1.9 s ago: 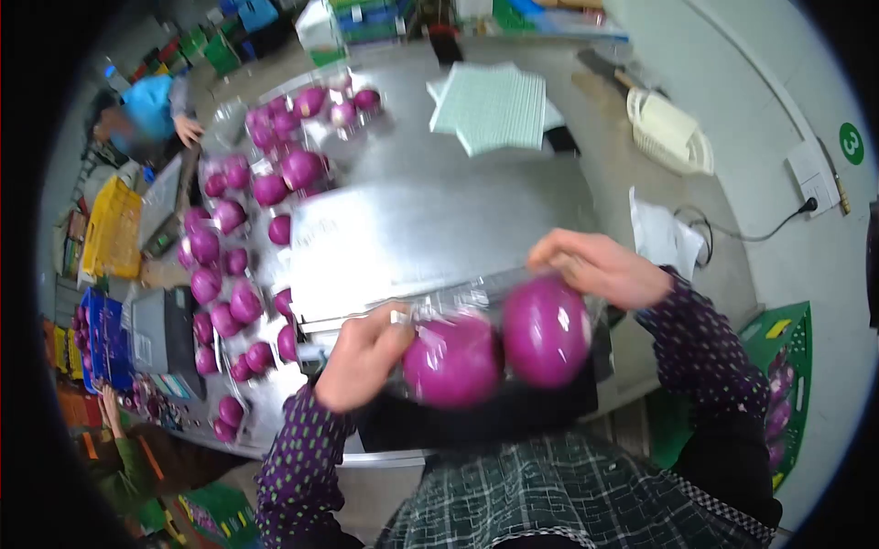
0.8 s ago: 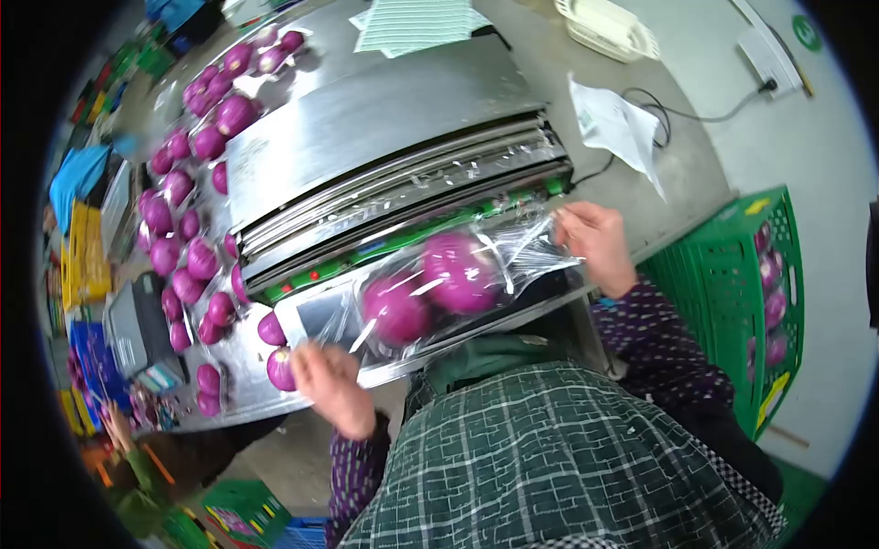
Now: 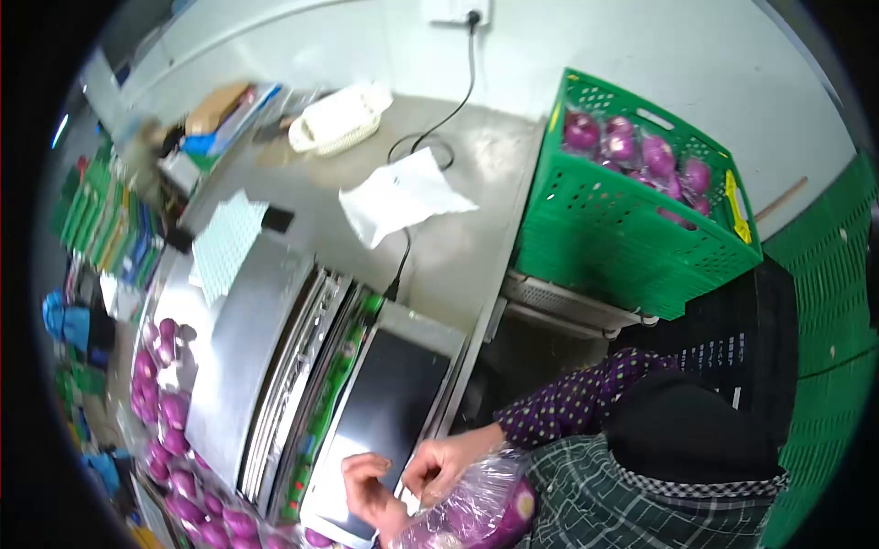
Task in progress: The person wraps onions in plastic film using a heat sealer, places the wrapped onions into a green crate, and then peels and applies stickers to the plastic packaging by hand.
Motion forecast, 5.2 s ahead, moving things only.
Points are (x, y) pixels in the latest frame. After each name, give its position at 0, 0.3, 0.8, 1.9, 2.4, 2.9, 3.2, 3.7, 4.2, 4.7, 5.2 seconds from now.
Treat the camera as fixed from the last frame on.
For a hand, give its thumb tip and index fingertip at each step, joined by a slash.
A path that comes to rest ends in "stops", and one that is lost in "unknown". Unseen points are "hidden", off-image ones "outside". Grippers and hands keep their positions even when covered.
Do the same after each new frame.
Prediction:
clear tray of two red onions: (474, 511) (434, 466) (717, 164) (714, 178) (711, 186) hidden hidden hidden hidden hidden hidden
clear tray of two red onions: (173, 423) (173, 423) (173, 423) (173, 423) (173, 423) (173, 423) (173, 423) (173, 423) (175, 425) (185, 381) (216, 363)
clear plastic wrap film: hidden hidden hidden hidden hidden hidden hidden (280, 427) (280, 427) (280, 427) (283, 399)
left hand: (398, 475)/(388, 467) (408, 465)/(385, 430) (647, 177)/(633, 145) (701, 181)/(699, 155) (702, 191)/(701, 180) (483, 373)/(462, 376) (462, 497)/(463, 499) (205, 500)/(205, 500) (168, 433)/(170, 445) (175, 405)/(179, 403) (242, 451)/(241, 465)
right hand: (421, 503)/(423, 505) (438, 422)/(423, 450) (746, 155)/(716, 155) (726, 156)/(727, 178) (724, 175)/(724, 180) (608, 93)/(611, 80) (293, 282)/(272, 271) (159, 396)/(166, 387) (158, 405)/(159, 387) (167, 346)/(180, 332) (283, 286)/(309, 275)

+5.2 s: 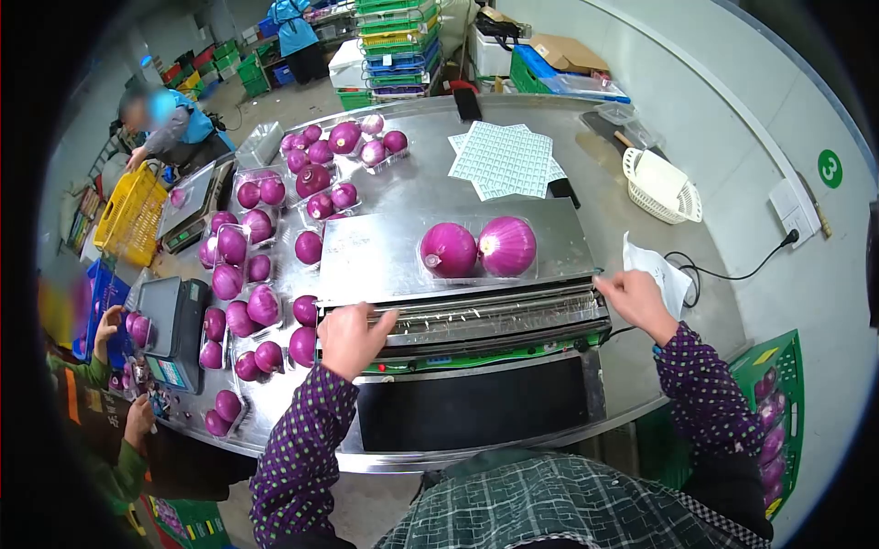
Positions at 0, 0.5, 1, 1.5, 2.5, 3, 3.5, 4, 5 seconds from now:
clear tray of two red onions: (478, 248) (478, 248) (479, 241) (513, 371) (507, 397) (484, 476) (562, 531) (739, 435) (790, 440)
clear plastic wrap film: (474, 321) (500, 342) (475, 239) (489, 350) (487, 378) hidden hidden hidden hidden
left hand: (397, 311)/(371, 311) (371, 339)/(371, 366) (423, 224)/(419, 225) (432, 364)/(440, 356) (393, 403)/(404, 417) (410, 471)/(413, 467) (521, 547)/(578, 488) (686, 444)/(690, 427) (748, 403)/(777, 380)
right hand: (591, 277)/(603, 288) (619, 316)/(621, 340) (527, 218)/(521, 222) (565, 337)/(541, 311) (590, 356)/(589, 357) (521, 471)/(519, 447) (523, 488)/(503, 482) (766, 415)/(752, 399) (795, 451)/(797, 433)

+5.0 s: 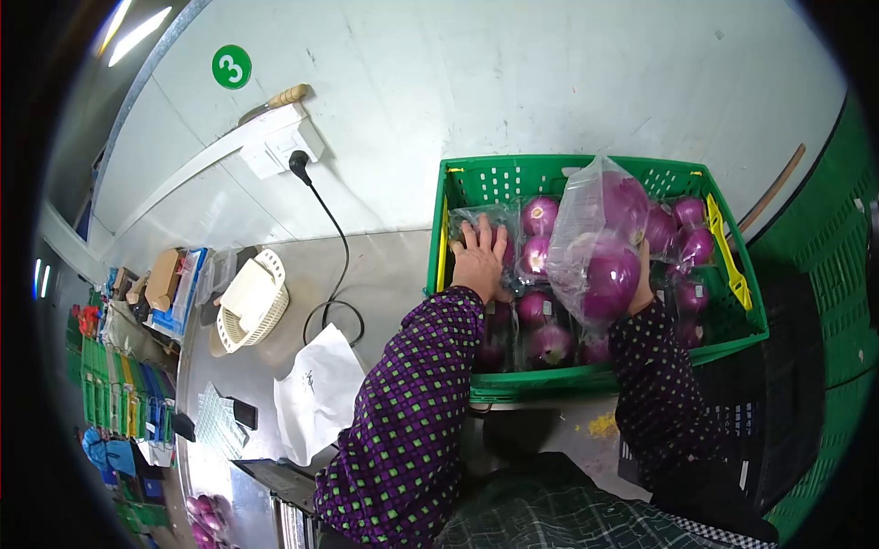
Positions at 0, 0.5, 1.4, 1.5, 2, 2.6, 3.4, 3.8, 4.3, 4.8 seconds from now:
clear tray of two red onions: (604, 244) (587, 251) (501, 297) (494, 279) hidden hidden hidden hidden hidden hidden
left hand: (505, 297)/(498, 227) (490, 248)/(504, 216) (447, 301)/(447, 286) (420, 393)/(414, 369) outside outside unknown
right hand: (636, 228)/(600, 224) (631, 220)/(588, 218) (507, 273)/(504, 279) (507, 309)/(491, 299) (249, 495)/(254, 485) outside outside outside outside/(223, 526) outside/(232, 544)

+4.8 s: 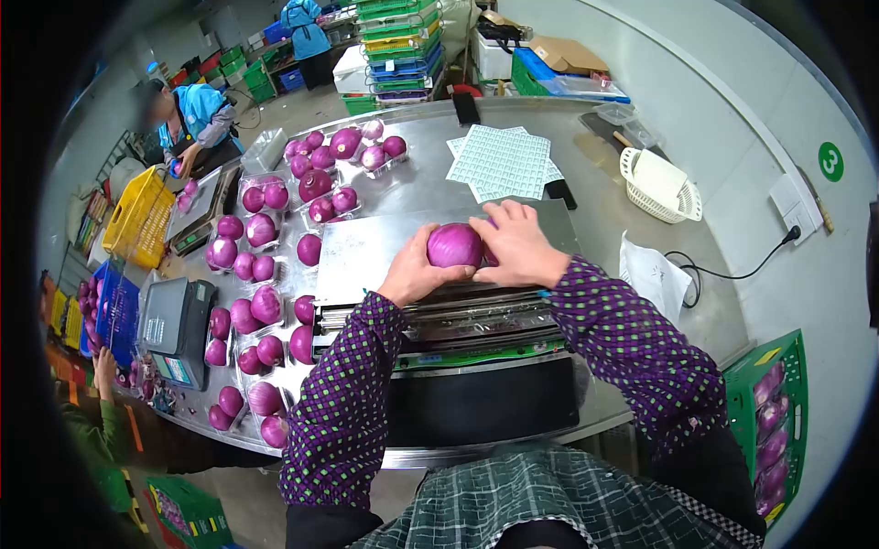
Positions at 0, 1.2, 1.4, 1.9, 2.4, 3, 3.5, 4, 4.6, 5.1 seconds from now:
clear tray of two red onions: (474, 246) (480, 231) (480, 231) (488, 256) (500, 412) (495, 404) (564, 409) (564, 409) (557, 406) (554, 406)
clear plastic wrap film: (474, 327) (495, 305) (473, 185) (482, 248) (498, 384) (496, 383) (506, 401) (505, 401) (494, 396) (494, 398)
left hand: (468, 273)/(436, 230) (375, 321)/(369, 352) (384, 164)/(396, 167) (434, 244)/(440, 251) (437, 398)/(437, 414) (360, 420)/(374, 428) (454, 439)/(450, 425) (432, 388)/(431, 388) (440, 380)/(438, 386) (448, 415)/(454, 419)
right hand: (483, 269)/(482, 220) (607, 300)/(612, 322) (584, 145)/(563, 148) (529, 221)/(516, 222) (565, 365)/(557, 372) (587, 364)/(582, 371) (623, 392)/(617, 398) (634, 389)/(628, 396) (629, 386)/(623, 394) (627, 384)/(622, 391)

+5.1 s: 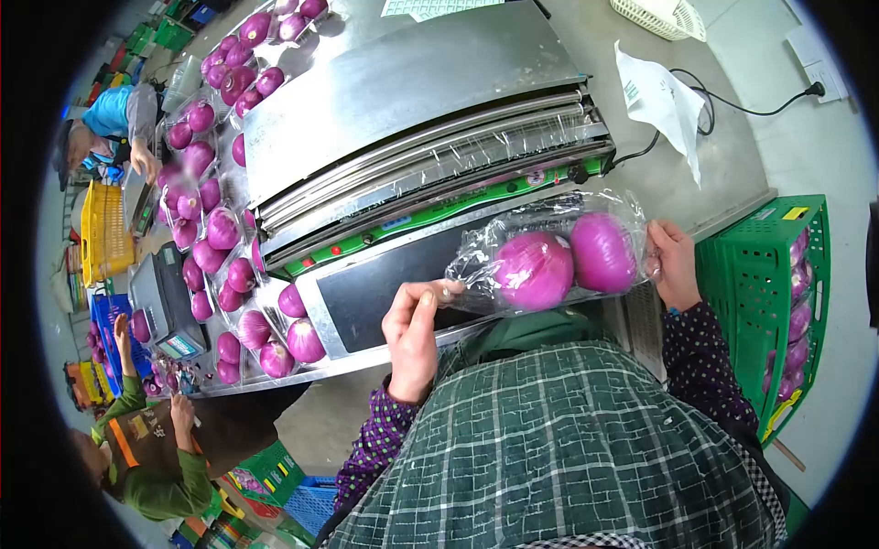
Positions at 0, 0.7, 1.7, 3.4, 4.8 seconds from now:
clear tray of two red onions: (567, 261) (535, 279) (613, 385) hidden hidden
clear tray of two small red onions: (258, 92) (258, 92) (258, 92) (258, 92) (270, 43)
clear plastic wrap film: (481, 261) (555, 251) hidden (448, 184) (448, 184)
left hand: (428, 293)/(438, 297) (367, 310)/(377, 329) (568, 387)/(566, 318) (336, 249)/(339, 236) (243, 92)/(237, 79)
right hand: (653, 223)/(648, 232) (652, 241)/(647, 255) (615, 319)/(583, 340) (771, 187)/(764, 175) (335, 14)/(333, 13)

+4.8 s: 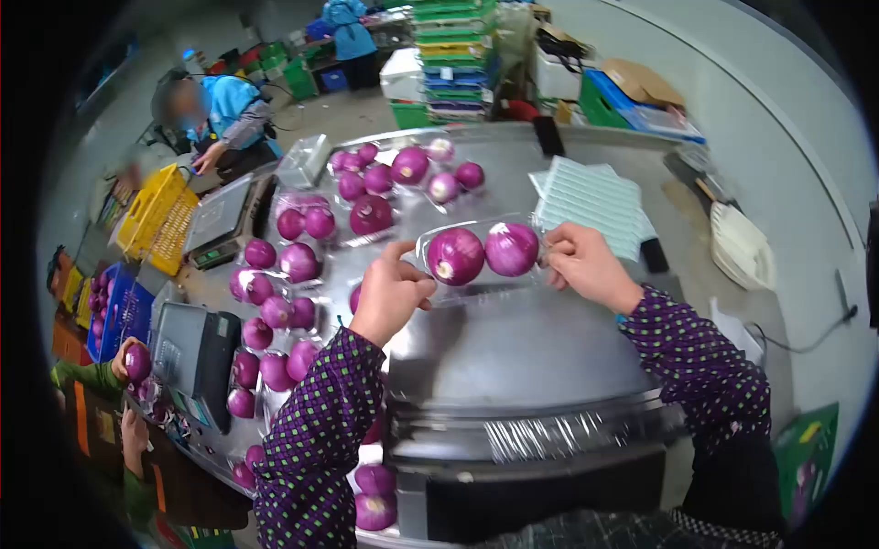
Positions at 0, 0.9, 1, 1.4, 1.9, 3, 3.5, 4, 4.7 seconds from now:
clear tray of two small red onions: (482, 253) (654, 399) (640, 396) (611, 408) (601, 413) (612, 407) stops
left hand: (428, 285)/(415, 252) (594, 386)/(596, 327) (588, 383)/(588, 324) (588, 379)/(568, 329) stops
right hand: (553, 259)/(547, 251) (621, 375)/(640, 336) (616, 370)/(632, 333) stops

